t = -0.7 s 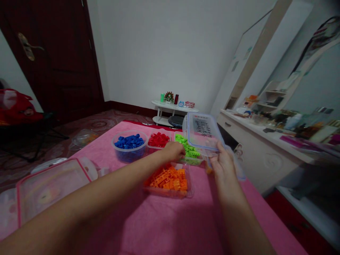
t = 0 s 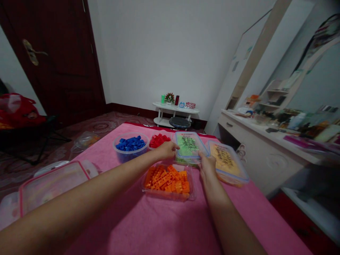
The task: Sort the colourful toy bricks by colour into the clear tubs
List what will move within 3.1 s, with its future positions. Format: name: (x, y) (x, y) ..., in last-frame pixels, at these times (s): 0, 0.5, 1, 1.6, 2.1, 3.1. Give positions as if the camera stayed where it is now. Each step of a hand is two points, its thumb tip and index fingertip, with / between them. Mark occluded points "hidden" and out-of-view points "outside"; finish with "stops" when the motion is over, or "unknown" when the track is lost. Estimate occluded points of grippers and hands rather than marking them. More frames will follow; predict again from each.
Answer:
clear lid with red rim: (54, 187) (54, 187) (54, 187) (54, 187) (45, 203) (83, 155)
left hand: (173, 153)/(179, 149) (175, 155)/(180, 151) (176, 157)/(180, 153) (141, 149)/(148, 147) (73, 169)/(90, 163) (76, 138)/(71, 132)
right hand: (198, 151)/(200, 149) (195, 158)/(199, 152) (195, 165)/(193, 152) (194, 158)/(192, 146) (185, 154)/(183, 149) (168, 162)/(166, 157)

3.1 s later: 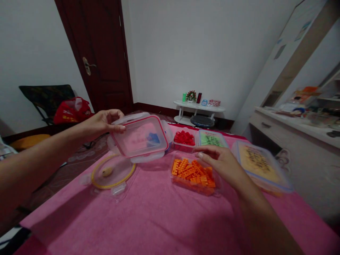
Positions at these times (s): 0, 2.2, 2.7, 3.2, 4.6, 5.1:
clear lid with red rim: (141, 137) (184, 134) stops
left hand: (126, 128)/(122, 123) (178, 138)/(175, 138) unknown

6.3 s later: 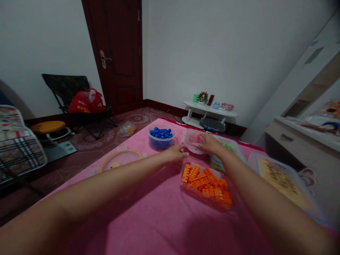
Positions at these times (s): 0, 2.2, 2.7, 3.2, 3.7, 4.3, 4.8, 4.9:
round lid with yellow rim: (121, 163) (153, 119) (162, 130) stops
plain clear rectangular lid: hidden (127, 178) (127, 178) (127, 178) (127, 178) (127, 178) (152, 176) (162, 176)
left hand: (187, 154)/(188, 149) (140, 118)/(140, 118) (152, 128)/(151, 131) (152, 129)/(152, 128) (173, 136)/(173, 128) (159, 144)/(163, 142) unknown
right hand: (197, 143)/(199, 134) (198, 179)/(188, 178) (192, 183)/(184, 182) (189, 185)/(181, 185) (189, 185)/(180, 184) (185, 191)/(175, 190) (219, 168)/(210, 166) (223, 167)/(215, 165)

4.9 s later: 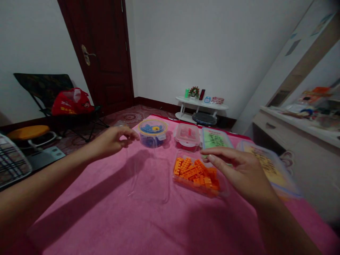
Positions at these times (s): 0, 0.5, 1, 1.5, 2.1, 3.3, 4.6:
plain clear rectangular lid: (150, 170) (211, 149) (237, 138) (228, 146) (204, 143) (198, 171) (198, 180)
clear tub of orange bricks: (197, 176) (197, 176) (197, 176) (197, 176) (197, 176) (197, 176) (197, 184)
left hand: (132, 144)/(138, 141) (181, 139)/(181, 134) (190, 167)/(192, 151) (195, 168)/(194, 151) (177, 128)/(184, 141) (178, 159)/(179, 152) (179, 159)/(180, 148)
right hand: (208, 156)/(202, 155) (272, 136)/(215, 138) (256, 146)/(250, 139) (248, 145)/(244, 140) (228, 155)/(222, 151) (211, 162)/(211, 156) (214, 164)/(211, 157)

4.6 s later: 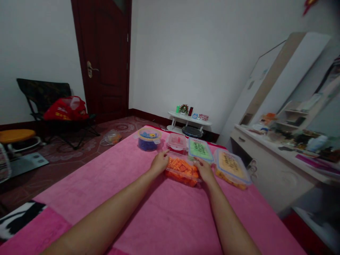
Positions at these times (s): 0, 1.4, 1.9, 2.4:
right hand: (195, 161)/(194, 157) (196, 161)/(198, 156) (182, 172)/(181, 174) (182, 164)/(180, 166)

